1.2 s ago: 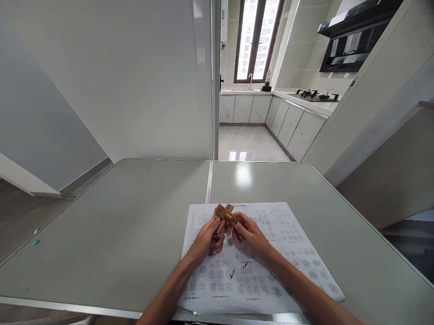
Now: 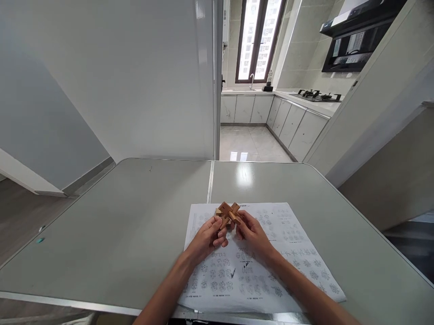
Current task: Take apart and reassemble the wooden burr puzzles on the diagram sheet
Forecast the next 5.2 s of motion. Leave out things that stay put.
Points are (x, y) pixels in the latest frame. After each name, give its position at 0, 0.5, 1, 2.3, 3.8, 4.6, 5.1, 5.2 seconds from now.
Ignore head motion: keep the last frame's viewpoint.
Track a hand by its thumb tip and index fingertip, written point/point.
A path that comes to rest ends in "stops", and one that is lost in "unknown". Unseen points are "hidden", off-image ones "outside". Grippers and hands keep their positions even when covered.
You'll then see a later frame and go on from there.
dark wooden cross puzzle: (227, 214) (228, 215) (227, 214) (277, 198) stops
light notched wooden puzzle block: hidden hidden hidden (230, 218) (230, 218) (231, 217) (236, 205) (238, 204)
left hand: (223, 218)/(221, 227) (222, 218)/(221, 227) (220, 214)/(222, 225) (214, 212)/(214, 215) (215, 212)/(213, 216) (219, 214)/(217, 221) (225, 229)/(221, 206) (227, 233)/(223, 206)
right hand: (236, 218)/(231, 221) (233, 220)/(231, 227) (234, 220)/(229, 226) (274, 198)/(277, 201) (222, 229)/(219, 207) (228, 230)/(224, 205) (235, 213)/(234, 197) (236, 210)/(237, 194)

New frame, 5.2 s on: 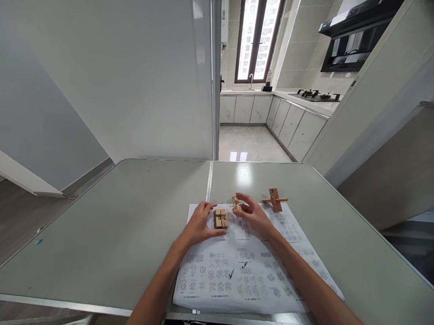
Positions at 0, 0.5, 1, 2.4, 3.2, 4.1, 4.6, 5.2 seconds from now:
light notched wooden puzzle block: (236, 204) (235, 204) (234, 199) (220, 211) stops
light notched wooden puzzle block: (218, 218) (213, 212) (215, 210) (217, 211) stops
left hand: (225, 233)/(221, 207) (221, 223)/(216, 202) (222, 220)/(215, 200) (224, 224)/(218, 204) stops
right hand: (234, 210)/(235, 194) (236, 212)/(234, 193) (236, 207)/(231, 203) (226, 215)/(224, 210) stops

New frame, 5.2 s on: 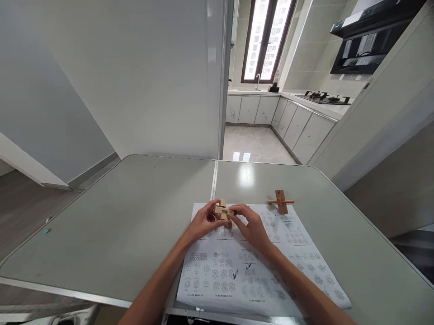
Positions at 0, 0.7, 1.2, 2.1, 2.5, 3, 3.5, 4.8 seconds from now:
light notched wooden puzzle block: (227, 211) (224, 211) (225, 213) (224, 212) (223, 211) (230, 202) (231, 201) (223, 215)
light notched wooden puzzle block: (224, 211) (225, 214) (224, 213) (224, 214) (224, 213) (221, 212) (215, 215) (213, 215)
left hand: (228, 222)/(223, 201) (229, 225)/(225, 203) (229, 226)/(226, 202) (228, 222)/(226, 203) (228, 221)/(227, 204) (228, 223)/(222, 204) (221, 227)/(222, 203) (228, 225)/(221, 206)
right hand: (232, 215)/(229, 211) (232, 214)/(230, 215) (232, 214)/(229, 217) (232, 213)/(232, 220) (232, 215)/(232, 215) (239, 208)/(236, 201) (238, 205)/(235, 203) (233, 214)/(228, 213)

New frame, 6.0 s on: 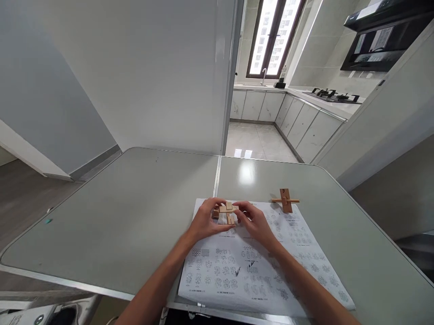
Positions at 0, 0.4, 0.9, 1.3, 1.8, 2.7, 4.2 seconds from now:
light notched wooden puzzle block: (226, 209) (220, 198) (216, 195) (217, 196) (223, 200) (225, 205) (228, 211)
light notched wooden puzzle block: (216, 212) (217, 201) (216, 197) (217, 197) (224, 202) (226, 209) (230, 212)
light notched wooden puzzle block: (231, 218) (228, 219) (224, 220) (222, 221) (236, 208) (234, 210) (233, 214)
left hand: (232, 226)/(227, 205) (226, 210)/(217, 195) (224, 205)/(213, 192) (225, 206)/(214, 192) (230, 213)/(222, 196) (232, 218)/(223, 200) (235, 224)/(231, 202)
right hand: (236, 210)/(232, 208) (238, 208)/(236, 198) (220, 228)/(215, 212) (223, 227)/(219, 221) (242, 206)/(233, 201) (237, 206)/(233, 203) (238, 205)/(237, 216)

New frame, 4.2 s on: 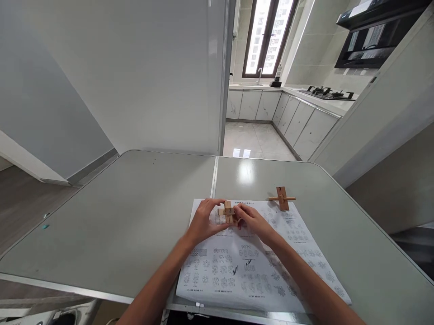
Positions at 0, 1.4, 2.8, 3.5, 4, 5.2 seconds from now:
dark wooden cross puzzle: (282, 199) (282, 199) (282, 199) (249, 232) (234, 315) outside
light notched wooden puzzle block: (226, 211) (295, 223) stops
light notched wooden puzzle block: (228, 212) (295, 223) stops
light notched wooden puzzle block: (230, 214) (295, 223) stops
left hand: (232, 224)/(227, 203) (189, 255)/(185, 238) (185, 260)/(186, 248) (185, 265)/(188, 255) outside/(232, 272) outside
right hand: (235, 205)/(234, 216) (290, 277)/(286, 270) (260, 202)/(275, 189) (259, 235)/(252, 238) outside/(248, 313) outside

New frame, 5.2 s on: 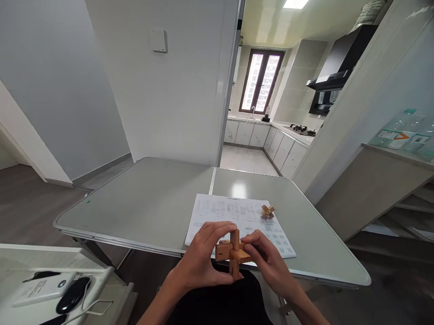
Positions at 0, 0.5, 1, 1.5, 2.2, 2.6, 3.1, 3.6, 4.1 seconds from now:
dark wooden cross puzzle: (233, 254) (235, 262) (234, 250) (230, 244) (228, 246) (228, 250) (214, 240) (211, 241) (220, 242)
dark flat wooden puzzle piece: hidden hidden hidden hidden hidden (238, 242) (240, 222) (233, 227) hidden
left hand: (238, 277)/(238, 231) (240, 290)/(238, 236) (239, 275)/(238, 227) (240, 273)/(230, 222) (237, 279)/(227, 225) (237, 282)/(227, 228) (223, 261)/(212, 223) (220, 256)/(211, 225) (228, 260)/(220, 228)
right hand: (246, 246)/(242, 247) (249, 251)/(244, 253) (245, 250)/(239, 250) (242, 243)/(237, 245) (240, 241)/(236, 242) (233, 254)/(225, 249) (242, 232)/(241, 228) (240, 232)/(240, 229) (232, 242)/(226, 231)

